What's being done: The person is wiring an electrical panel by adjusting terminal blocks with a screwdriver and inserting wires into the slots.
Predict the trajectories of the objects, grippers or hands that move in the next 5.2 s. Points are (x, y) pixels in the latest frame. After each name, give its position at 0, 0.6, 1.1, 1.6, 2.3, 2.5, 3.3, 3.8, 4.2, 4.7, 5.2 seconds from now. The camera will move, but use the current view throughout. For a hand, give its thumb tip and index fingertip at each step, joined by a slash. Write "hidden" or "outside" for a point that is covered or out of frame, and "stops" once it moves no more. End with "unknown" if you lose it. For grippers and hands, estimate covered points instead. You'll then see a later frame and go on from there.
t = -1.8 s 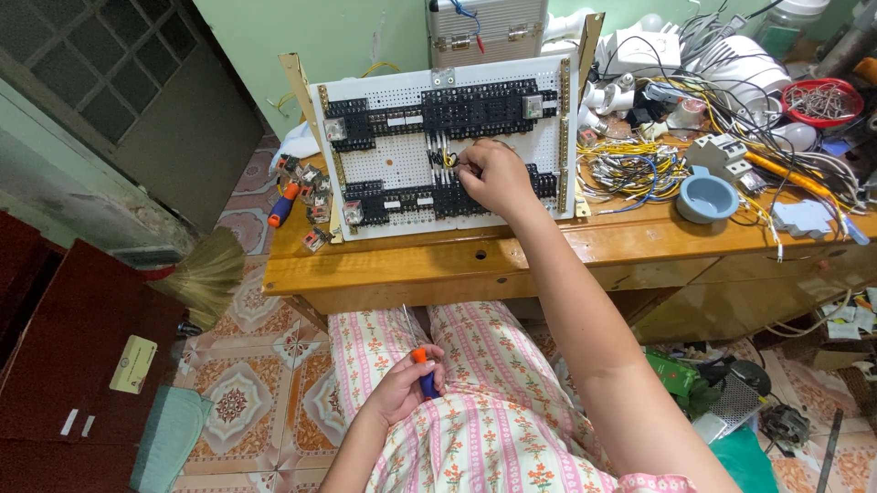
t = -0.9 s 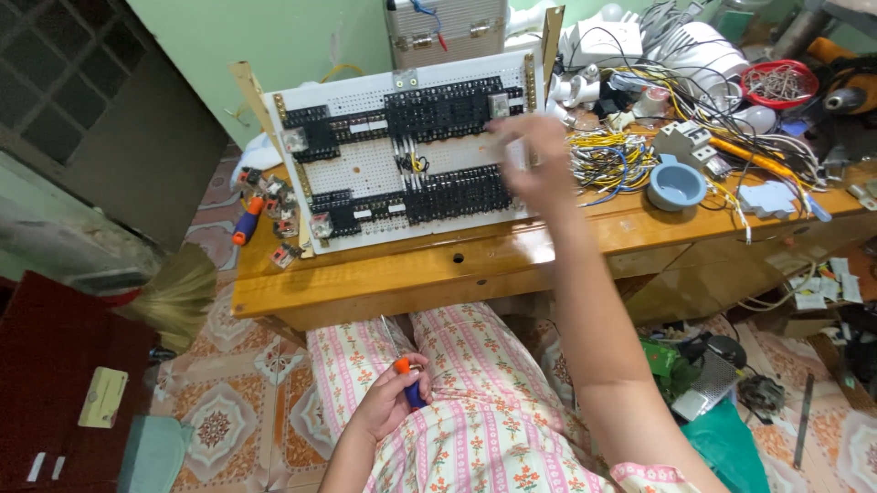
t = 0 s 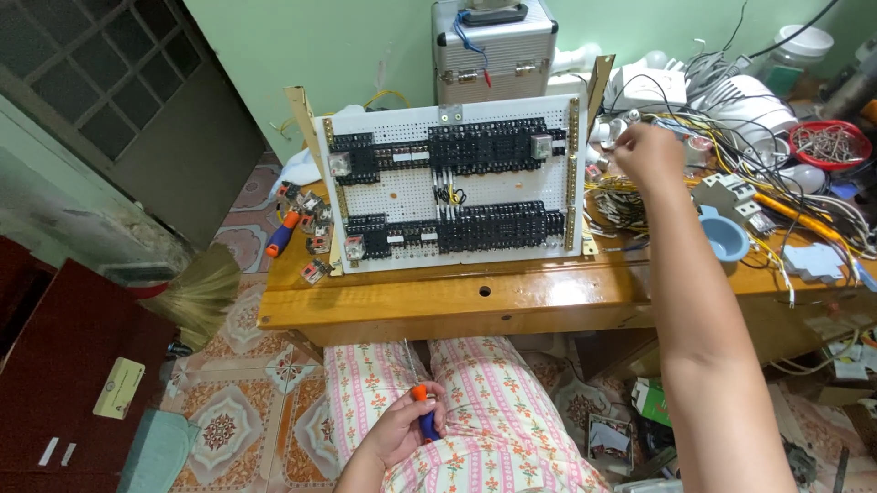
short black wire with white ends: hidden (596, 259) (464, 415) (656, 142) hidden hidden hidden hidden hidden hidden hidden
short black wire with white ends: hidden hidden hidden hidden hidden hidden hidden hidden hidden (638, 170) (659, 160)
left hand: (434, 401)/(442, 394) (435, 403)/(440, 395) (452, 391)/(451, 376) (434, 386)/(442, 381) stops
right hand: (624, 152)/(615, 149) (599, 189)/(606, 179) (450, 377)/(443, 367) (640, 127)/(634, 126) (609, 215)/(624, 193) (608, 210)/(620, 191) (620, 185)/(620, 175) (623, 173)/(623, 163) (625, 174)/(625, 162) (627, 160)/(623, 153) (640, 138)/(635, 136)

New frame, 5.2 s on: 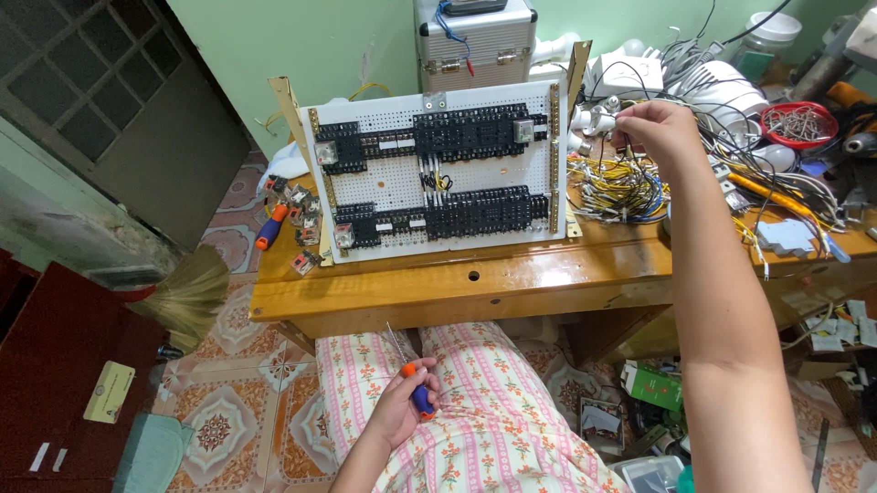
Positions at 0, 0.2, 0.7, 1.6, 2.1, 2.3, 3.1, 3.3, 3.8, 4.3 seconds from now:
short black wire with white ends: (637, 145) (647, 143) (675, 108) hidden hidden hidden hidden hidden hidden hidden
short black wire with white ends: hidden hidden hidden hidden hidden hidden (609, 151) (650, 110) (622, 131) (592, 162)
right hand: (618, 124)/(614, 123) (628, 108)/(628, 105) (677, 55)/(683, 45) (605, 162)/(596, 148) (603, 165)/(592, 161) (607, 150)/(592, 146) (609, 133)/(607, 121) (657, 90)/(658, 72) (626, 124)/(621, 112) (589, 150)/(588, 139)

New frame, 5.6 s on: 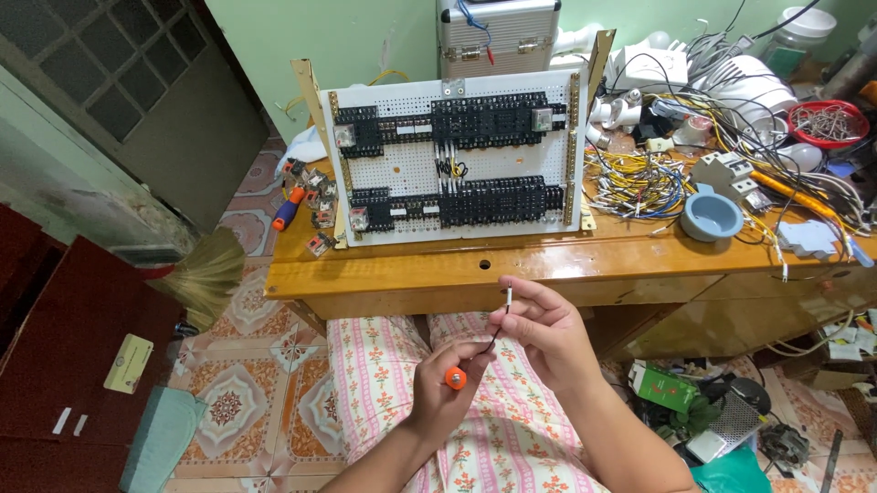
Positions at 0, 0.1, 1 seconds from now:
orange and blue screwdriver: (455, 378) (456, 376) (461, 337)
short black wire with white ends: (496, 333) (497, 334) (470, 280)
left hand: (485, 356)/(492, 349) (484, 359)/(491, 354) (476, 350)/(474, 335)
right hand: (504, 323)/(503, 281) (510, 316)/(506, 285) (457, 240)/(458, 226)

